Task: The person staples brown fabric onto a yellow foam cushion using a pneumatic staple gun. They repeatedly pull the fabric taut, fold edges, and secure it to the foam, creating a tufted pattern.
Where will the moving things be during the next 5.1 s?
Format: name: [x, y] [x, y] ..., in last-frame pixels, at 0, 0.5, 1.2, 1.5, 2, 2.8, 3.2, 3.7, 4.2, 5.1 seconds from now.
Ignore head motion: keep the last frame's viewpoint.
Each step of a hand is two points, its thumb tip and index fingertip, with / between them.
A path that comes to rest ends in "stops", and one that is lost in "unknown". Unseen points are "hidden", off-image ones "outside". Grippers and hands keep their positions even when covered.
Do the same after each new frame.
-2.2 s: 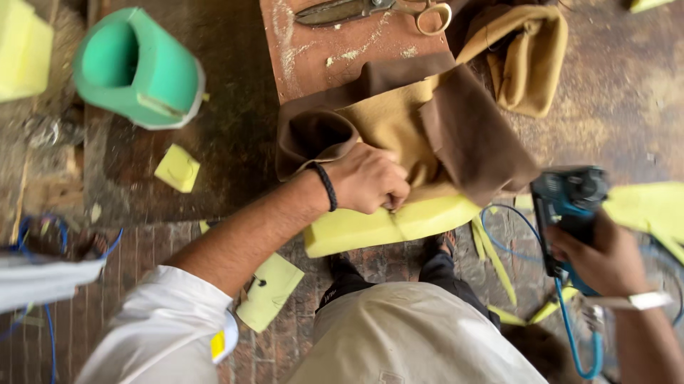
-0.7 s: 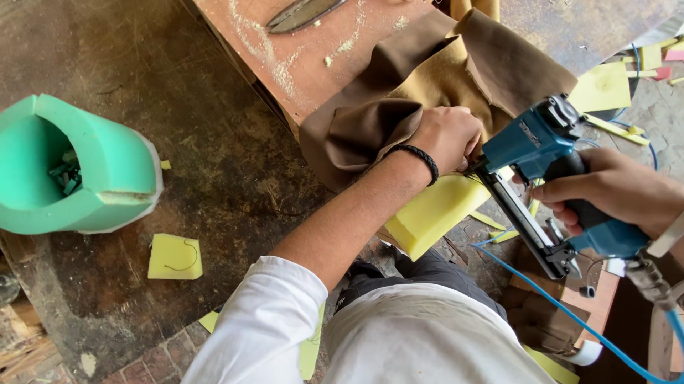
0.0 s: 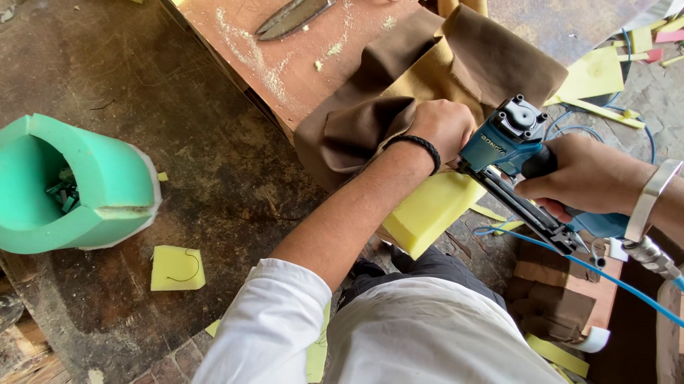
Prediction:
blue pneumatic staple gun: [526, 165] [521, 162] [530, 172] [539, 168] [537, 164] [573, 165] [598, 146] [667, 117] [603, 151] [531, 67]
brown tufted cover fabric: [427, 85] [431, 83] [434, 82] [431, 80] [435, 81] [439, 85] [462, 73] [476, 134] [478, 120] [477, 112]
left hand: [459, 143]/[461, 147] [462, 149]/[461, 148] [459, 158]/[457, 145] [454, 160]/[453, 144] [458, 156]/[461, 143] [454, 157]/[451, 143] [463, 146]/[452, 134] [481, 182]/[477, 168] [461, 186]/[440, 183] [445, 176]/[433, 182]
right hand: [522, 193]/[547, 198] [521, 191]/[559, 203] [538, 201]/[568, 207] [533, 200]/[554, 202] [528, 192]/[559, 202] [556, 198]/[572, 198] [585, 189]/[574, 172] [625, 142]/[548, 141] [594, 179]/[543, 168] [520, 91]/[514, 73]

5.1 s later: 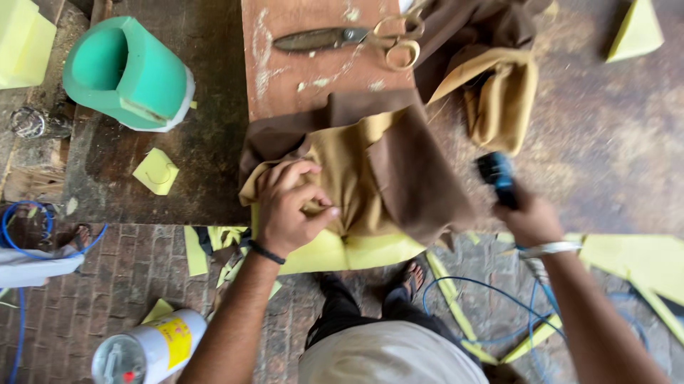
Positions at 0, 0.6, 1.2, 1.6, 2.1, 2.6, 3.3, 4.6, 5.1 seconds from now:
large brass-handled scissors: [347, 37] [347, 37] [390, 76] [429, 297] [413, 315] [400, 302] [367, 44] [361, 50] [361, 50]
brown tufted cover fabric: [358, 171] [372, 185] [358, 178] [358, 178] [358, 178] [358, 178] [352, 168] [338, 218] [347, 196]
dark tufting thread: hidden hidden hidden hidden hidden hidden hidden [334, 136] [351, 144]
left hand: [335, 210]/[321, 207] [338, 206]/[327, 207] [370, 248]/[353, 246] [343, 245]/[343, 251] [340, 252]/[340, 259] [341, 257]/[341, 265] [301, 178]/[287, 160] [325, 130]/[348, 120] [352, 136]/[348, 132]
right hand: [500, 209]/[509, 192] [431, 74]/[420, 57] [412, 115]/[432, 103] [453, 333]/[457, 335] [454, 342]/[449, 361] [424, 335]/[439, 346] [384, 80]/[406, 81] [365, 184]/[347, 169] [347, 152]/[361, 141]

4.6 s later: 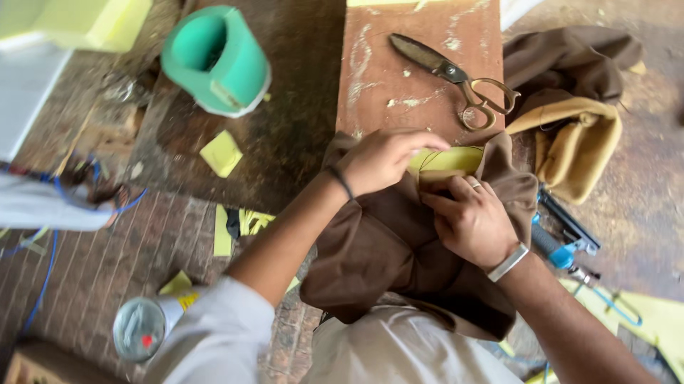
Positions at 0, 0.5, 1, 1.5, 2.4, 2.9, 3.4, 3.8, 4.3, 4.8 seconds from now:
blue pneumatic staple gun: [556, 235] [556, 235] [556, 235] [556, 235] [549, 217] [557, 230] [461, 243] [458, 247] [465, 262] [451, 265]
brown tufted cover fabric: [411, 245] [417, 219] [413, 217] [416, 212] [425, 224] [427, 229] [381, 208] [371, 203] stops
dark tufting thread: [424, 165] [430, 173] [430, 164] [431, 161] [413, 152] [416, 153] [413, 143] [419, 174] [441, 160] [440, 158]
left hand: [416, 157]/[444, 153] [432, 165]/[429, 161] [438, 149]/[433, 146] [437, 138]/[436, 137] [411, 179]/[406, 177] [412, 185]/[413, 173] [410, 183]/[419, 166] [413, 181]/[420, 170] [425, 176]/[420, 175] [425, 173]/[420, 171]
right hand: [440, 216]/[425, 198] [429, 181]/[443, 173] [428, 180]/[439, 181] [428, 173]/[437, 174] [544, 228]/[563, 214] [531, 245]/[560, 233] [440, 263]/[448, 267] [434, 261]/[439, 266] [436, 273]/[441, 281] [421, 278]/[429, 280]

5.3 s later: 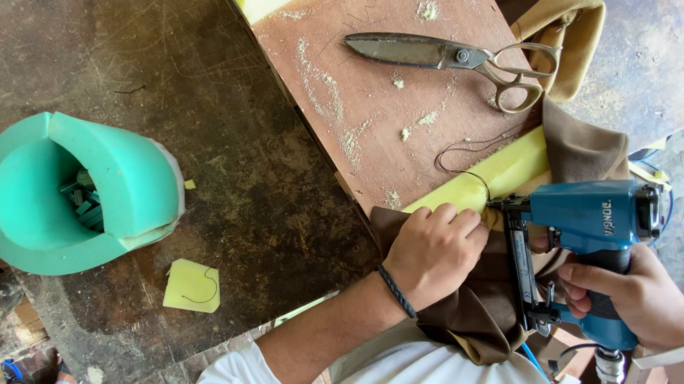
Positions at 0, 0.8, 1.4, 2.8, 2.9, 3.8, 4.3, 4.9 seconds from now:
blue pneumatic staple gun: [582, 243] [573, 259] [557, 241] [566, 219] [565, 218] [660, 112] [571, 108] outside
large brass-handled scissors: [461, 55] [461, 55] [461, 55] [461, 55] [461, 55] [461, 55] [461, 55] [500, 34]
brown tufted cover fabric: [492, 272] [501, 260] [503, 270] [511, 238] stops
dark tufting thread: [454, 171] [454, 171] [454, 171] [484, 127] [487, 125] [483, 112] [439, 132] [464, 181]
left hand: [474, 243]/[471, 240] [469, 236]/[471, 223] [482, 232]/[474, 222] [475, 155]/[466, 156] [476, 155]/[465, 156] [484, 165]/[485, 157] [439, 184]/[437, 182] [444, 159]/[449, 168]
right hand: [562, 271]/[568, 268] [555, 290]/[562, 284] [547, 275]/[555, 274] [553, 257]/[565, 256] [553, 254]/[568, 259] [629, 142]/[630, 146] [548, 115]/[552, 85] [520, 72]/[538, 58]

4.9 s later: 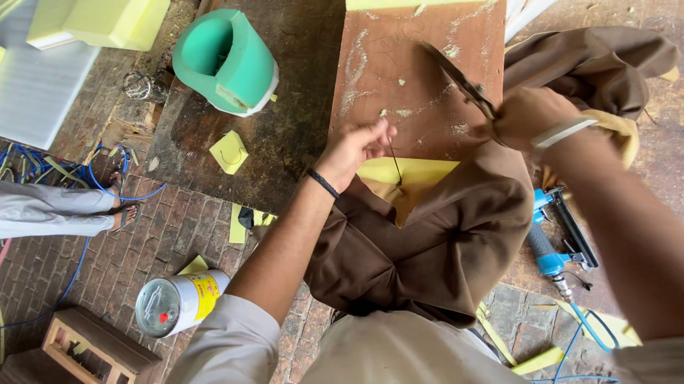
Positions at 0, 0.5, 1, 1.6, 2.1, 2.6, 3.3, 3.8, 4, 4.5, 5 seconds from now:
blue pneumatic staple gun: [556, 235] [556, 235] [556, 235] [556, 235] [556, 235] [556, 235] [617, 243] [649, 248] [660, 249] hidden hidden
large brass-handled scissors: [476, 96] [482, 195] [494, 119] [437, 95] stops
brown tufted cover fabric: [422, 240] [422, 240] [422, 240] [422, 240] [408, 238] [395, 222] [532, 227] [563, 230] [551, 227] [566, 227] [536, 258]
wooden frame with yellow foam padding: [417, 85] [417, 85] [417, 85] [417, 85] [420, 104] [405, 87] [413, 125] [423, 120] [429, 115] [408, 123] [408, 123]
dark tufting thread: [393, 158] [412, 150] hidden hidden hidden hidden hidden hidden hidden hidden hidden
left hand: [382, 124]/[387, 138] [417, 103]/[421, 115] [284, 110]/[290, 122] [316, 196]/[301, 178] [327, 155]/[319, 149] [334, 171]/[337, 164] [436, 243]/[402, 234] [473, 211]/[458, 192] [453, 186]/[441, 181] [528, 265]/[549, 272] [500, 261]/[518, 283]
right hand: [485, 135]/[511, 140] [508, 237]/[528, 211] [499, 166]/[520, 148] [518, 123]/[525, 104] [450, 279]/[505, 252] [433, 269]/[475, 238] [650, 216]/[667, 185] [599, 247]/[612, 223] [630, 258]/[637, 244] [476, 328]/[474, 320] [459, 297]/[465, 308]

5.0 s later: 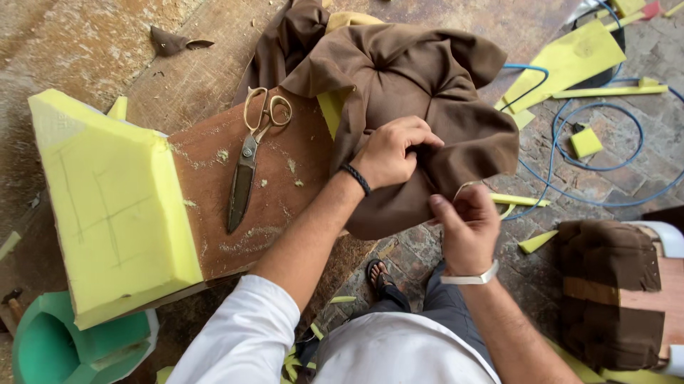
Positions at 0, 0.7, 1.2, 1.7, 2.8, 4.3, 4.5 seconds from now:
blue pneumatic staple gun: hidden hidden hidden hidden [414, 39] [458, 243] [458, 237]
brown tufted cover fabric: [411, 117] [406, 118] [414, 115] [418, 113] [433, 65] [424, 133] [424, 132]
left hand: [412, 150]/[436, 143] [424, 164]/[421, 160] [420, 178]/[425, 175] [434, 197]/[446, 119] [434, 198]/[440, 117] [438, 199]/[447, 133] [436, 199]/[444, 133]
right hand: [436, 200]/[448, 199] [443, 192]/[444, 179] [442, 189]/[445, 174] [433, 198]/[442, 186] [421, 74]/[413, 60] [479, 278]/[458, 230] [477, 272]/[460, 227]

